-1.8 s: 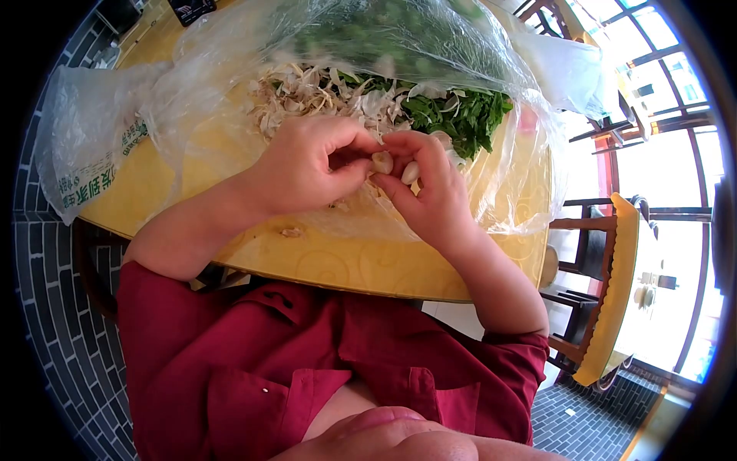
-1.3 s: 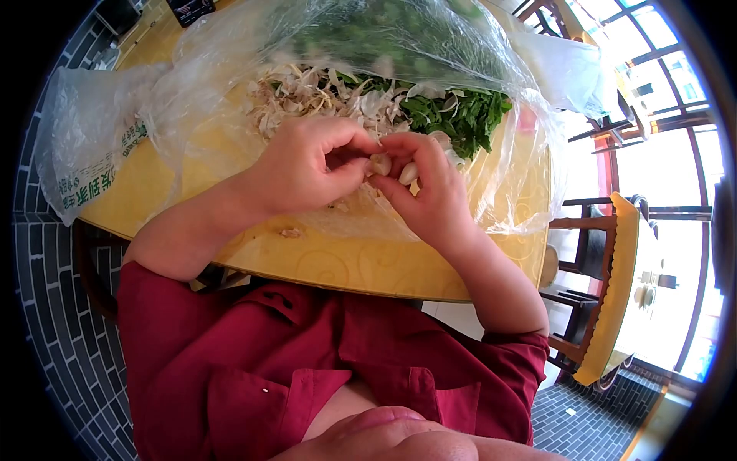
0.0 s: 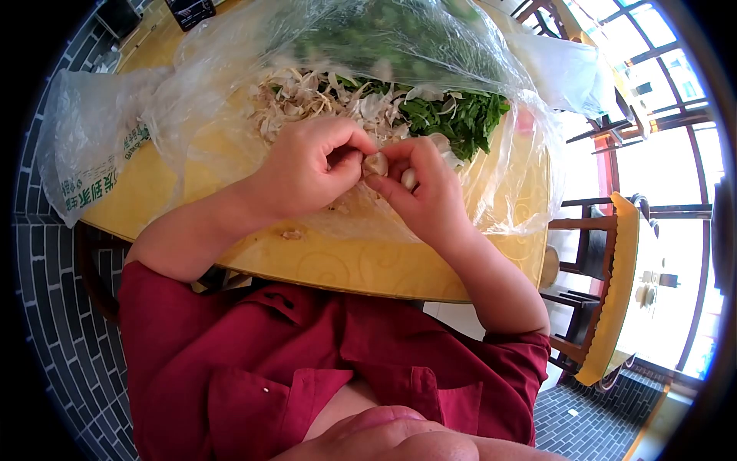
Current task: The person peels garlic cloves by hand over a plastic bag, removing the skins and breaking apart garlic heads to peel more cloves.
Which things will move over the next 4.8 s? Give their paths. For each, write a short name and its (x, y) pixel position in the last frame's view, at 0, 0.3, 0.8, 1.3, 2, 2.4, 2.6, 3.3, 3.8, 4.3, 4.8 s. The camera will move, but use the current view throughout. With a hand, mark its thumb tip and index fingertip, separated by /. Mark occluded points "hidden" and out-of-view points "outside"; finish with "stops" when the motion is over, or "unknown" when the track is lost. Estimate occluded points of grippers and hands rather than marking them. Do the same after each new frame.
large garlic clove: (375, 165) (381, 159) (389, 159) (423, 139) (382, 158) (384, 161) (381, 166) (378, 169) stops
left hand: (350, 152)/(364, 146) (356, 154)/(364, 147) (349, 143)/(347, 141) (347, 133)/(347, 138) (367, 163)/(377, 144) (367, 168)/(375, 149) (369, 171)/(373, 154) (361, 176)/(369, 156) (364, 171)/(373, 156) (359, 168)/(367, 158) (356, 164)/(358, 157)
right hand: (372, 180)/(388, 154) (376, 177)/(394, 150) (382, 178)/(393, 145) (427, 150)/(419, 125) (382, 171)/(377, 147) (377, 181)/(386, 148) (375, 184)/(386, 152) (375, 182)/(386, 159) (374, 184)/(387, 158) (373, 185)/(388, 165) (371, 188)/(391, 169)

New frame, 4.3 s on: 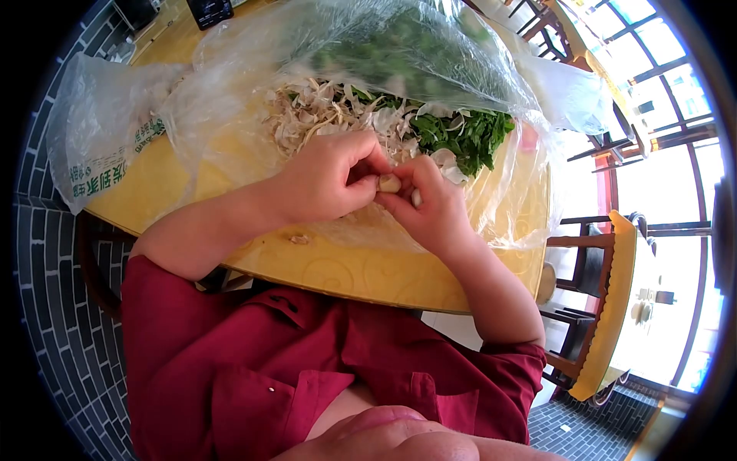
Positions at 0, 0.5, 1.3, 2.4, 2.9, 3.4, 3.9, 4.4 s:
large garlic clove: (389, 183) (390, 184) (396, 168) (390, 178) (386, 184) (393, 172) (403, 163) (396, 171)
left hand: (370, 178)/(379, 169) (367, 174)/(370, 168) (361, 130)/(371, 126) (371, 176)/(382, 164) (367, 170)/(378, 168) (363, 159)/(379, 151) (373, 163)/(381, 146) (369, 168)/(378, 159)
right hand: (382, 196)/(398, 177) (380, 198)/(400, 180) (397, 184)/(394, 150) (386, 192)/(395, 164) (381, 200)/(392, 175) (387, 188)/(397, 163) (403, 174)/(401, 150) (389, 187)/(399, 160)

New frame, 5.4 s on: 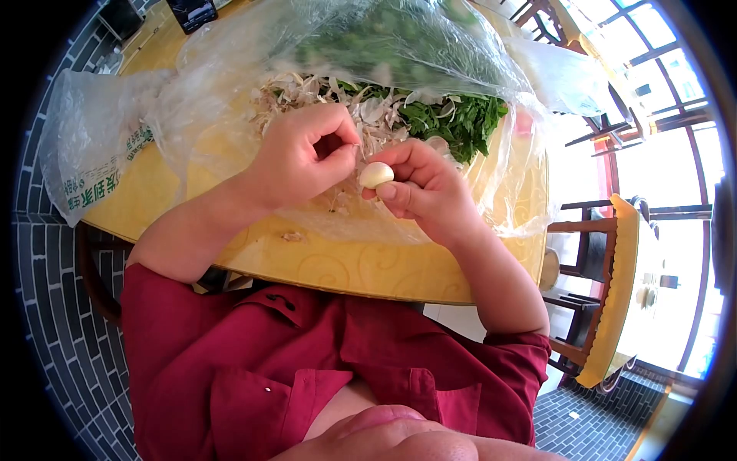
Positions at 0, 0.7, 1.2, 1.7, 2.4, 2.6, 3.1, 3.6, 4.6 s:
large garlic clove: (375, 175) (391, 167) (387, 162) (370, 176) (329, 142) (331, 146) stops
small garlic clove: hidden hidden (419, 176) (406, 167) (388, 154) (386, 159) (386, 160) (383, 167) (371, 148)
left hand: (349, 150)/(346, 146) (339, 125)/(336, 123) (349, 118)/(371, 104) (370, 190)/(380, 167) (358, 159)/(353, 147) (367, 161)/(363, 147) (364, 165)/(366, 154) (353, 173)/(356, 164) (364, 158)/(361, 159)
right hand: (380, 185)/(374, 160) (396, 173)/(390, 145) (384, 180)/(385, 150) (381, 179)/(377, 155) (394, 163)/(379, 141) (393, 165)/(381, 144) (402, 155)/(379, 143) (396, 163)/(375, 150) (380, 173)/(385, 136)

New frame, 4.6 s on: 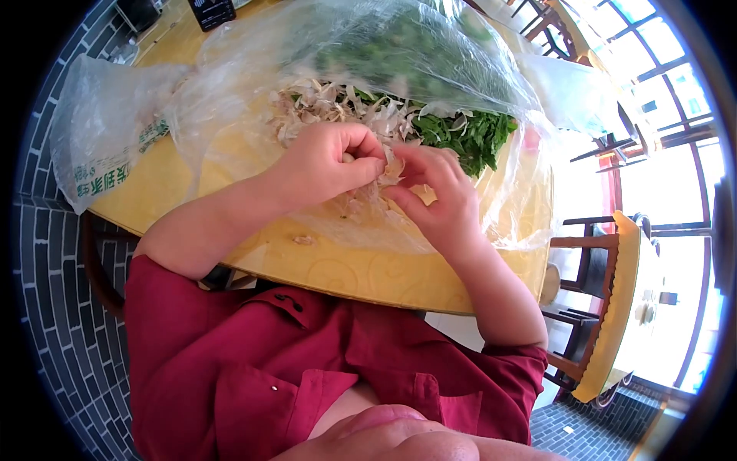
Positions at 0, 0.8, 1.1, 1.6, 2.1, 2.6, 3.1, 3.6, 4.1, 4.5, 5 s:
large garlic clove: (348, 158) (332, 138) (341, 158) (343, 165) (348, 171) (346, 164) (346, 163) (349, 167) (352, 172) (346, 162) hidden
small garlic clove: (386, 158) (409, 159) (394, 172) (387, 178) (384, 181) (386, 178) (387, 176) (384, 179) (384, 178) (390, 174) (400, 172)
left hand: (379, 166)/(376, 167) (363, 139)/(367, 135) (377, 163)/(386, 154) (370, 171)/(378, 164) (372, 173)/(376, 164) (369, 169)/(374, 163) (371, 167)/(374, 161) (371, 172)/(371, 163) (370, 173)/(368, 163) (373, 169)/(371, 163) (384, 169)/(375, 166)
right hand: (394, 183)/(400, 146) (414, 168)/(396, 147) (394, 184)/(384, 162) (387, 191)/(381, 170) (381, 198)/(384, 175) (384, 193)/(382, 172) (385, 190)/(385, 170) (382, 196)/(388, 172) (383, 194)/(385, 174) (394, 183)/(386, 167) (396, 181)/(397, 164)

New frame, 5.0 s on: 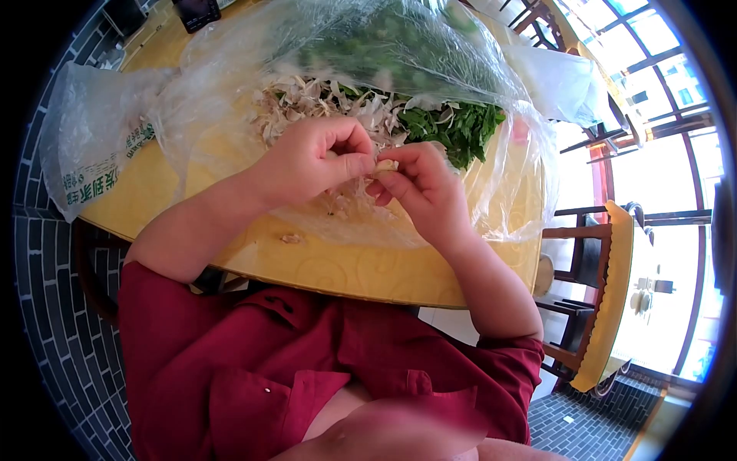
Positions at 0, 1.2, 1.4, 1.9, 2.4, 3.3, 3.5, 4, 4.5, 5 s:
small garlic clove: (386, 166) (386, 178) (387, 180) (385, 170) (377, 171) (389, 169) (389, 174) (393, 173) (379, 180) (377, 180)
left hand: (369, 164)/(361, 161) (378, 189)/(368, 189) (379, 192)/(369, 193) (364, 170)/(362, 169) (357, 171)/(354, 172) (368, 174)/(362, 165) (365, 178)/(360, 171) (365, 177)/(367, 167) (362, 172)/(368, 165) (357, 171)/(366, 167)
right hand: (383, 175)/(383, 158) (389, 178)/(390, 167) (393, 177)/(393, 168) (385, 174)/(398, 168) (382, 181)/(390, 170) (391, 178)/(388, 152) (392, 181)/(387, 159) (396, 187)/(393, 160) (376, 196)/(382, 167) (373, 196)/(384, 167)

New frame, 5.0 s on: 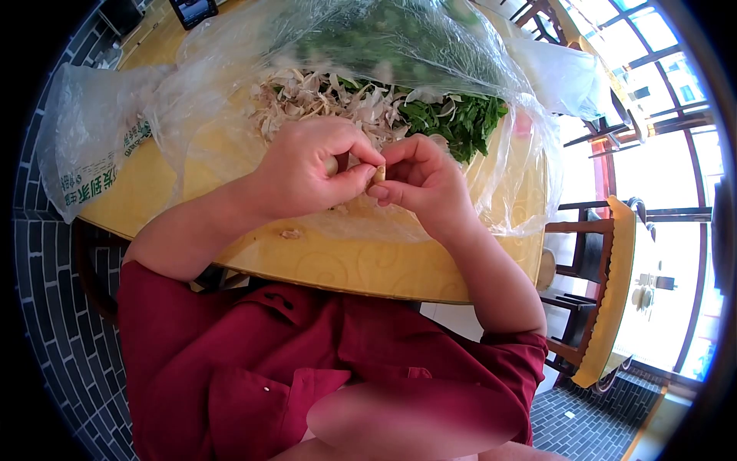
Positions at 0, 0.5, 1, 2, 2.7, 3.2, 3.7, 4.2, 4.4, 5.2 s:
small garlic clove: (379, 174) (379, 172) (388, 167) (381, 163) (377, 169) (377, 166) (380, 163) (377, 165) (379, 166) (394, 151)
left hand: (358, 165)/(367, 161) (364, 167)/(368, 158) (350, 148)/(351, 140) (367, 158)/(372, 145) (361, 165)/(362, 158) (363, 161)/(367, 157) (366, 163)/(367, 155) (362, 161)/(368, 151) (361, 161)/(362, 151) (359, 139)/(359, 128)
right hand: (374, 190)/(385, 161) (372, 187)/(388, 157) (384, 180)/(397, 154) (383, 170)/(382, 154) (378, 177)/(380, 160) (380, 174)/(382, 160) (382, 173)/(386, 160) (376, 179)/(388, 160) (376, 178)/(389, 159) (403, 152)/(395, 137)

